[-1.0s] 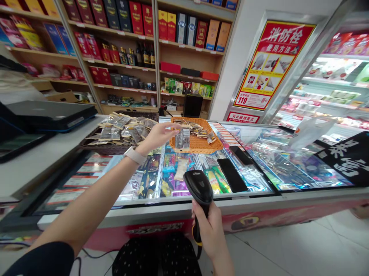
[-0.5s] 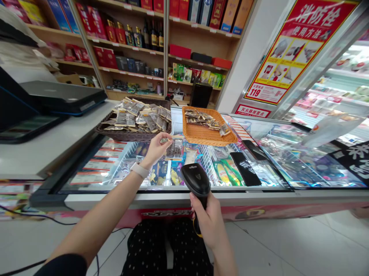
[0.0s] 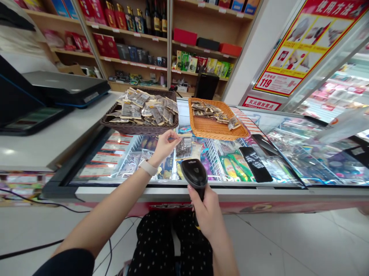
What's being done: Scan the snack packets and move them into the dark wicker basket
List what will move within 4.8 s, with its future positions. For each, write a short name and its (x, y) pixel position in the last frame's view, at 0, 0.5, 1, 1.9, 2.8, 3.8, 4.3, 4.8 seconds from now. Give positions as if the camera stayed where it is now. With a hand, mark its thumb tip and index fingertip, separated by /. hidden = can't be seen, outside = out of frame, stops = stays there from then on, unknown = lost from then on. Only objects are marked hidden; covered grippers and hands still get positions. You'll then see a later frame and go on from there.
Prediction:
black barcode scanner: (195, 177) (197, 177) (201, 176) (216, 175) (244, 177) (245, 181) (229, 185) (219, 185)
clear snack packet: (184, 146) (185, 145) (168, 125) (125, 97) hidden hidden hidden hidden
clear snack packet: (234, 123) (234, 123) (234, 123) (234, 123) hidden (232, 108) (202, 150) (197, 152)
left hand: (184, 137)/(176, 140) (184, 138)/(175, 140) (170, 119)/(165, 109) (126, 94)/(125, 85) (233, 123)/(231, 118) (224, 105)/(221, 108) (203, 140)/(200, 141) (196, 141)/(194, 144)
right hand: (190, 185)/(187, 184) (192, 185)/(189, 184) (197, 183)/(193, 183) (213, 183)/(204, 181) (241, 184)/(231, 186) (240, 187)/(230, 190) (222, 194)/(219, 204) (213, 192)/(209, 196)

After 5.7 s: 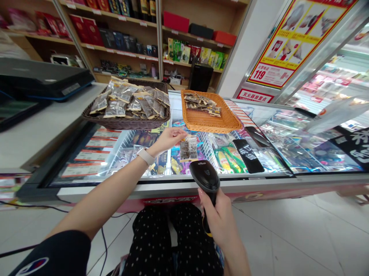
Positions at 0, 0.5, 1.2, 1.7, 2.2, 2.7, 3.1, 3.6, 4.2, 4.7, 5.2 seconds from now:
black barcode scanner: (205, 180) (183, 148) (202, 152) (239, 159) (237, 160) (229, 163) (217, 165) (187, 172) (187, 172) (198, 159) (210, 163)
clear snack packet: (189, 147) (152, 103) hidden hidden hidden hidden hidden hidden hidden hidden hidden
clear snack packet: hidden hidden hidden hidden (220, 106) (199, 122) (187, 139) (174, 147) (175, 147) (164, 123) (146, 77)
left hand: (188, 135)/(187, 138) (148, 90)/(149, 95) (132, 74)/(123, 68) (217, 112)/(221, 107) (220, 105)/(219, 106) (207, 104)/(199, 111) (187, 125)/(182, 131) (181, 132)/(179, 135) (182, 134)/(181, 137) (167, 102)/(165, 108) (151, 77)/(145, 75)
right hand: (200, 187)/(196, 190) (176, 162)/(175, 162) (198, 164)/(191, 162) (236, 164)/(225, 168) (235, 167)/(227, 168) (227, 170)/(218, 174) (212, 171)/(207, 178) (184, 181)/(182, 184) (184, 180)/(182, 183) (192, 170)/(187, 173) (208, 172)/(200, 175)

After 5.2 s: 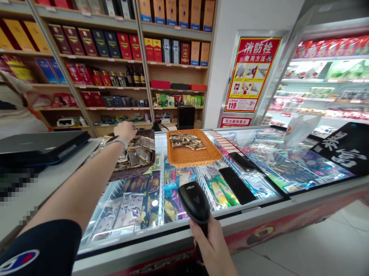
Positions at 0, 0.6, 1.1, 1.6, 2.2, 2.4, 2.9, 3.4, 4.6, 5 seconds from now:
black barcode scanner: (194, 205) (210, 200) (223, 199) (225, 200) (220, 201) (215, 204) (191, 214) (182, 214) stops
clear snack packet: hidden hidden hidden (201, 144) (200, 143) (191, 145) (170, 179) (168, 183) (168, 184) (165, 176)
left hand: (140, 131)/(136, 130) (167, 140)/(168, 141) (193, 144)/(196, 143) (195, 144)/(194, 147) (194, 137)/(195, 137) (189, 137)/(189, 138) (171, 168)/(171, 168) (170, 171)/(171, 171) (170, 171)/(171, 172) (164, 164)/(165, 164)
right hand: (191, 218)/(188, 222) (207, 212)/(200, 212) (222, 210)/(218, 216) (222, 210)/(218, 213) (218, 211)/(211, 214) (212, 215)/(206, 213) (186, 228)/(185, 230) (177, 228)/(176, 226) stops

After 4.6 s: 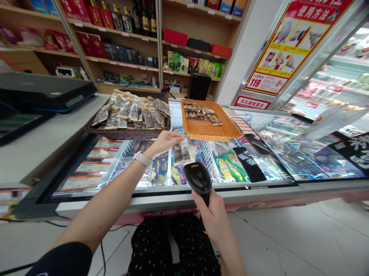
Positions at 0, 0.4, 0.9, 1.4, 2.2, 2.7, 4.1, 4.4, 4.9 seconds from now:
black barcode scanner: (198, 180) (199, 180) (205, 177) (222, 176) (229, 177) (213, 175) (169, 149) (152, 137) (205, 155)
clear snack packet: (182, 151) (180, 143) (145, 102) hidden hidden hidden hidden hidden hidden
clear snack packet: (214, 120) (214, 120) (214, 120) (214, 120) (220, 116) (197, 122) (133, 112) (126, 101) hidden
left hand: (185, 139)/(185, 140) (181, 130)/(180, 131) (147, 97)/(141, 97) (203, 113)/(201, 111) (217, 120)/(219, 117) (202, 111)/(195, 113) (127, 97)/(127, 98) (124, 92)/(117, 89) (179, 100)/(178, 95)
right hand: (194, 190)/(191, 190) (195, 190)/(192, 190) (202, 185)/(197, 189) (221, 184)/(211, 185) (228, 185)/(222, 189) (209, 186)/(202, 189) (162, 160)/(163, 164) (147, 151)/(148, 152) (202, 164)/(195, 166)

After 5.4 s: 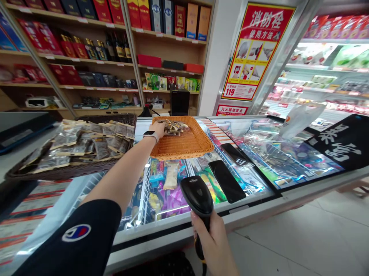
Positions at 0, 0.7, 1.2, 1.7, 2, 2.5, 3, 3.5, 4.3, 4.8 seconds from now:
black barcode scanner: (198, 199) (189, 202) (156, 217) (140, 221) (140, 220) (142, 218) (107, 229) (107, 225) (200, 201) (195, 202)
clear snack packet: (166, 127) (161, 125) (137, 172) (131, 177) (131, 177) (124, 174) (62, 118) hidden hidden hidden
left hand: (164, 132)/(166, 126) (158, 128)/(160, 129) (134, 170)/(133, 172) (131, 173)/(132, 177) (132, 172)/(131, 177) (124, 169)/(124, 172) (58, 115)/(59, 127) (79, 122)/(67, 117) (174, 135)/(176, 131) (168, 130)/(170, 131)
right hand: (193, 209)/(188, 212) (183, 214)/(182, 221) (145, 235)/(149, 234) (127, 242)/(134, 240) (127, 241)/(135, 239) (127, 239)/(135, 234) (87, 264)/(99, 249) (87, 260)/(100, 247) (196, 215)/(194, 217) (191, 214)/(188, 218)

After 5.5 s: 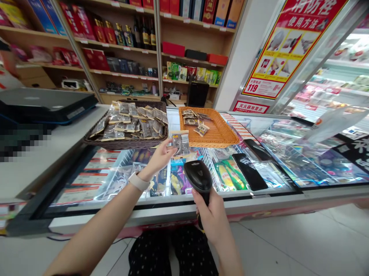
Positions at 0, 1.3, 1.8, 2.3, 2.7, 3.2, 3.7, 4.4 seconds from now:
black barcode scanner: (198, 179) (193, 178) (193, 184) (208, 180) (224, 183) (229, 183) (214, 184) (198, 188)
clear snack packet: (180, 143) (154, 124) (128, 107) hidden hidden hidden hidden hidden
clear snack packet: (201, 130) (201, 130) (201, 130) (201, 130) (202, 125) (202, 120) (187, 139) (180, 161)
left hand: (179, 149)/(175, 142) (151, 126)/(142, 116) (136, 105)/(119, 99) (162, 100)/(156, 90) unknown
right hand: (194, 189)/(191, 188) (189, 190)/(185, 188) (190, 199)/(186, 193) (205, 195)/(199, 189) (223, 194)/(217, 186) (228, 193)/(220, 187) (211, 196)/(205, 195) (194, 200)/(191, 197)

